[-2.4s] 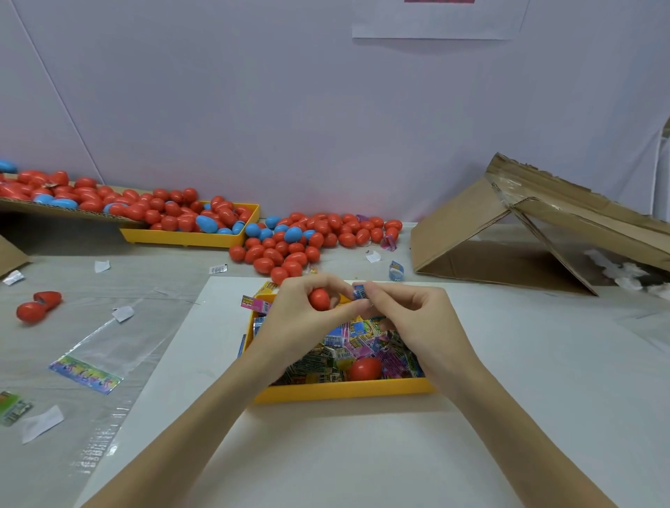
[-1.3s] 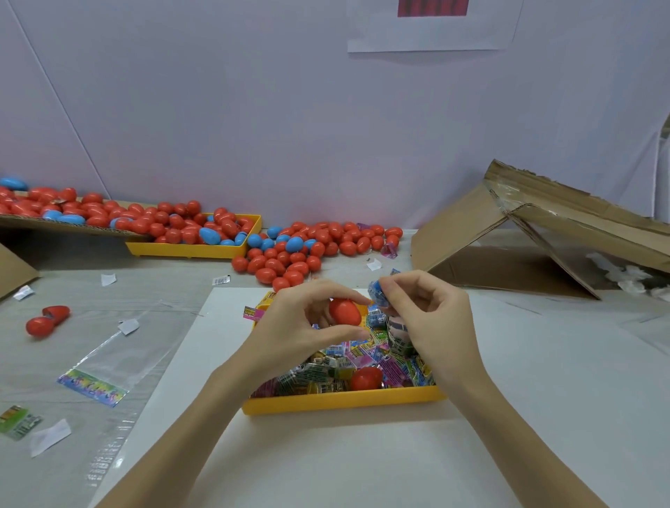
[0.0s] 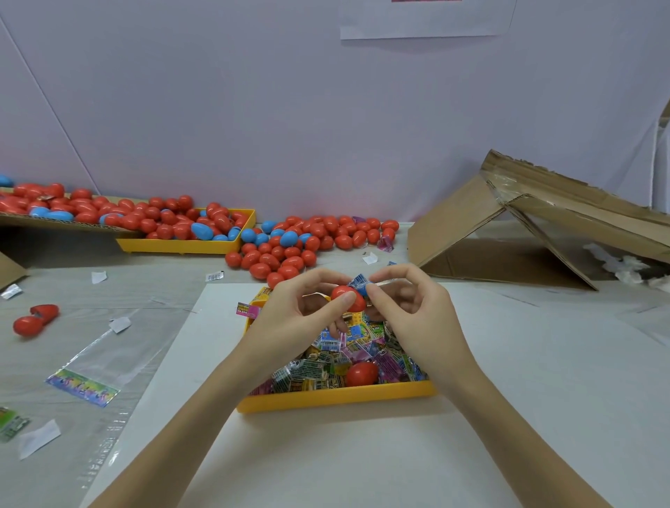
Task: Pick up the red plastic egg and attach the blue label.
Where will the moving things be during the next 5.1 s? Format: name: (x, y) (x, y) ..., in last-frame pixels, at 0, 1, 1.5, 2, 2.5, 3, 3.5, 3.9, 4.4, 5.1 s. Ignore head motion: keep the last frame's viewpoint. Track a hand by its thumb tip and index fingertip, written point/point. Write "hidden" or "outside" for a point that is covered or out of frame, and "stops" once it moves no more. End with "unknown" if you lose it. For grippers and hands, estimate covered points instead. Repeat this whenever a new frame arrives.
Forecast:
red plastic egg: (349, 299) (339, 288) (343, 286) (345, 289) (356, 312) (361, 301) (359, 307) (352, 293) (486, 148) (556, 196)
blue sleeve label: (359, 284) (356, 284) (359, 281) (363, 287) (367, 318) (372, 308) (364, 309) (354, 292) (474, 152) hidden
left hand: (352, 297)/(354, 286) (346, 286)/(351, 274) (348, 290)/(352, 271) (356, 306)/(352, 257) (354, 324)/(367, 276) (361, 307)/(370, 267) (348, 306)/(361, 271) (341, 295)/(355, 262) (301, 259)/(327, 267) (308, 275)/(320, 288)
right hand: (369, 287)/(371, 280) (365, 286)/(361, 295) (362, 294)/(367, 282) (361, 295)/(353, 292) (360, 299)/(344, 306) (366, 291)/(353, 298) (359, 288)/(336, 296) (356, 286)/(352, 283) (483, 167)/(475, 143) (366, 254)/(349, 236)

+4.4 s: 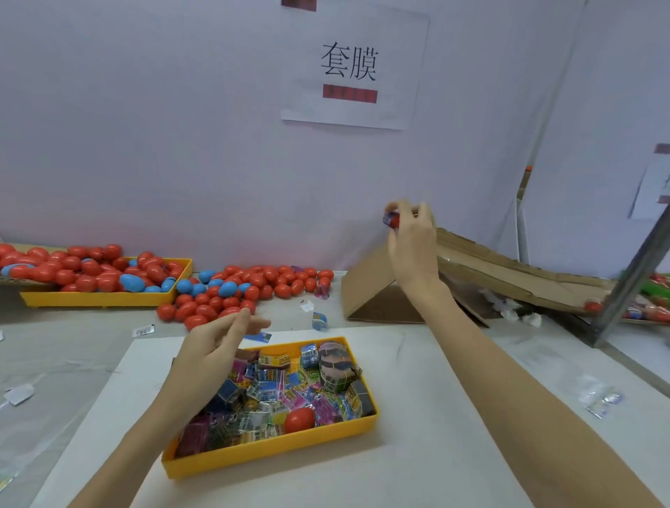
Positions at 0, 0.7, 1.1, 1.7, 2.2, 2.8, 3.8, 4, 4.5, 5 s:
red plastic egg: (394, 220) (443, 258) (443, 258) hidden hidden hidden hidden hidden hidden hidden
red plastic egg: (297, 287) (297, 287) (295, 293) (276, 359) (269, 345) (256, 330) (247, 356) (245, 355) (252, 356) (258, 348)
blue sleeve label: hidden hidden hidden hidden hidden (292, 384) (282, 362) (286, 349) (292, 354) (310, 342)
left hand: (243, 312)/(267, 317) (249, 326)/(260, 338) (249, 329)/(257, 340) (289, 353)/(281, 339) (279, 341)/(286, 332) (262, 324)/(264, 316) (271, 366)/(274, 347) (290, 356)/(281, 348) (285, 353)/(294, 345) (266, 341)/(285, 329)
right hand: (396, 231)/(389, 212) (303, 302)/(288, 285) (299, 296)/(294, 285) (279, 377)/(280, 345) (294, 351)/(292, 339) (269, 394)/(270, 387) (291, 352)/(294, 357) (294, 340)/(293, 346) (296, 349)/(279, 348) (312, 350)/(296, 346)

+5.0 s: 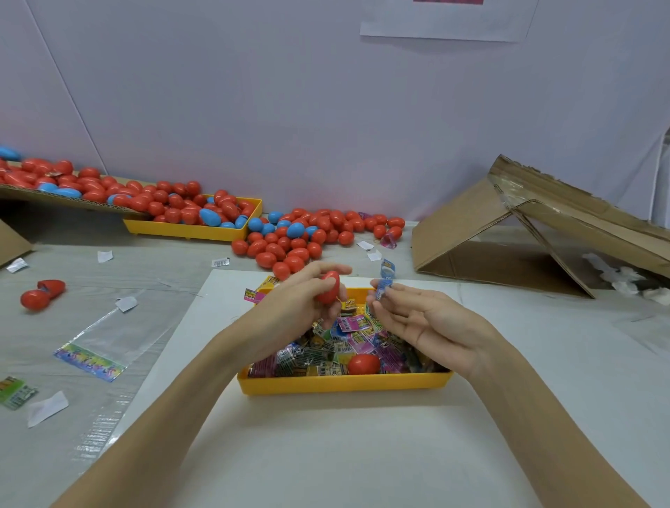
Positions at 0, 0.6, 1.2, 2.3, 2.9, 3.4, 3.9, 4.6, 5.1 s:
red plastic egg: (328, 287) (370, 287) (377, 282) (369, 278) (376, 271) (391, 280) (386, 287) (418, 281) (417, 282)
blue sleeve label: (382, 288) (396, 265) (389, 264) (383, 267) (389, 270) (400, 289) (392, 293) (422, 285) (420, 286)
left hand: (334, 282)/(354, 272) (364, 299)/(369, 265) (369, 294)/(368, 270) (361, 284)/(360, 267) (356, 277)/(364, 259) (374, 300)/(378, 253) (360, 293)/(372, 249) (360, 280)/(371, 245) (361, 290)/(370, 259)
right hand: (384, 297)/(366, 291) (395, 269)/(383, 269) (389, 270)/(374, 266) (379, 278)/(368, 278) (368, 283)/(353, 278) (373, 277)/(361, 287) (370, 281)/(344, 292) (375, 270)/(356, 297) (375, 275)/(358, 278)

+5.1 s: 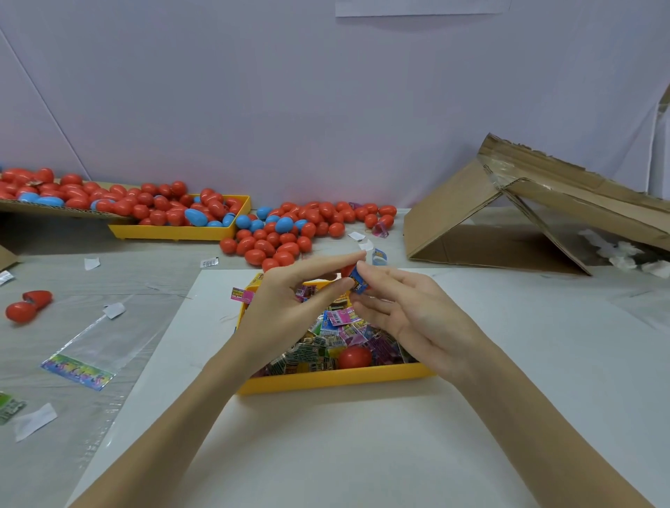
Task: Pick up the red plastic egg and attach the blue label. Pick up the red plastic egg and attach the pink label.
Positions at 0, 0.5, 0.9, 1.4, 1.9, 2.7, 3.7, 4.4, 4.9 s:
red plastic egg: (353, 274) (352, 259) (420, 200) (569, 129) (569, 129) hidden hidden hidden hidden
blue sleeve label: (358, 279) (347, 263) (402, 197) (564, 132) (564, 132) hidden hidden hidden hidden
red plastic egg: (386, 221) (386, 221) (386, 221) (386, 221) (379, 223) (320, 266) (310, 267) (312, 274) (303, 282)
pink sleeve label: hidden hidden hidden hidden hidden hidden hidden (343, 294) (339, 276)
left hand: (347, 282)/(355, 250) (345, 280)/(341, 252) (322, 271)/(332, 264) (316, 283)/(321, 280) (310, 288)/(302, 291) (339, 280)/(333, 249) (317, 275)/(332, 247) (311, 273)/(331, 263) (339, 278)/(335, 281)
right hand: (359, 266)/(343, 270) (352, 275)/(349, 248) (401, 237)/(402, 213) (432, 189)/(422, 183) (390, 222)/(389, 218) (359, 281)/(345, 276) (328, 313)/(330, 312) (340, 287)/(342, 301) (343, 282)/(338, 282)

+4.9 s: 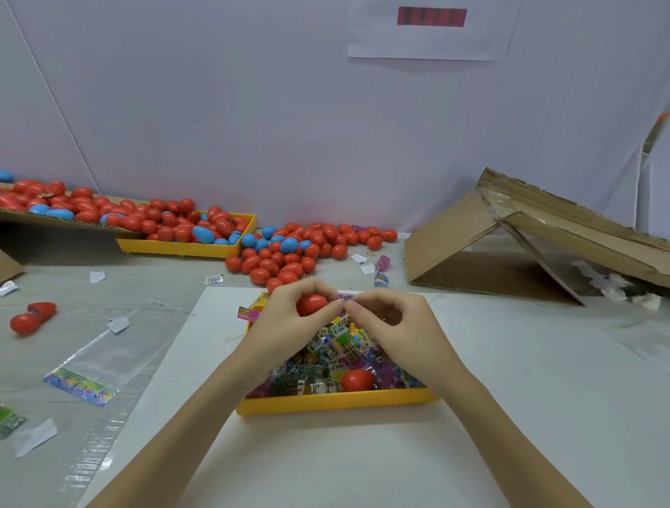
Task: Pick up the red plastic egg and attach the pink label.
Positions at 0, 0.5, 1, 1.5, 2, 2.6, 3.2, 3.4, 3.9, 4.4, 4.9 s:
red plastic egg: (312, 305) (341, 302) (347, 302) (344, 300) (339, 300) (340, 303) (337, 299) (339, 298) (341, 293) (347, 289) (348, 294)
pink sleeve label: (345, 300) (368, 291) (367, 288) (362, 295) (358, 295) (361, 299) (353, 301) (355, 298) (359, 292) (365, 293) (366, 296)
left hand: (345, 301)/(342, 304) (346, 296)/(354, 289) (344, 294)/(356, 282) (341, 290)/(353, 287) (339, 290)/(346, 289) (340, 292)/(345, 291) (342, 293)/(343, 287) (344, 296)/(344, 286) (346, 298)/(346, 281) (347, 295)/(356, 269) (352, 312)/(357, 260)
right hand: (349, 305)/(344, 305) (370, 289)/(366, 295) (373, 286)/(368, 288) (368, 292)/(362, 292) (365, 287)/(367, 289) (368, 289)/(366, 293) (362, 295)/(360, 301) (358, 299)/(359, 302) (358, 301)/(350, 293) (353, 299)/(346, 294) (357, 299)/(343, 300)

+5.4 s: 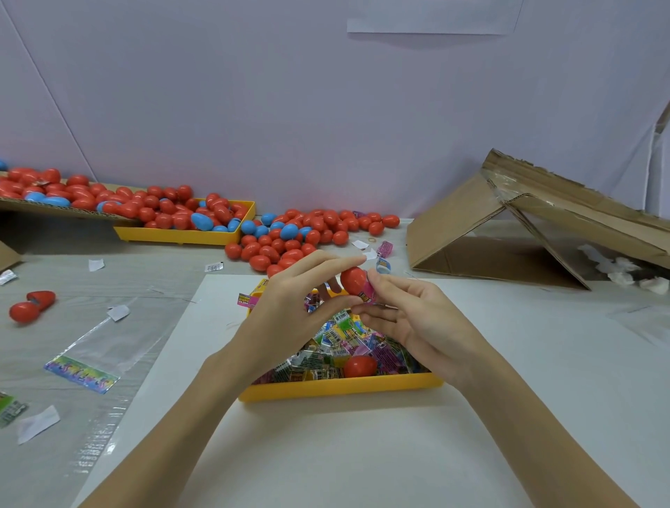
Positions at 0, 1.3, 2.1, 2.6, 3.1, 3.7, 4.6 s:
pink sleeve label: (368, 292) (366, 295) (363, 275) (357, 275) (358, 273) (356, 280) (350, 301)
left hand: (355, 297)/(362, 253) (352, 292)/(356, 256) (347, 277)/(357, 246) (345, 277)/(343, 249) (345, 268)/(350, 249) (350, 274)/(358, 259) (363, 304)/(357, 275)
right hand: (368, 270)/(347, 280) (361, 271)/(348, 286) (355, 281)/(356, 257) (348, 289)/(356, 259) (354, 283)/(362, 252) (376, 266)/(353, 274) (357, 279)/(343, 286)

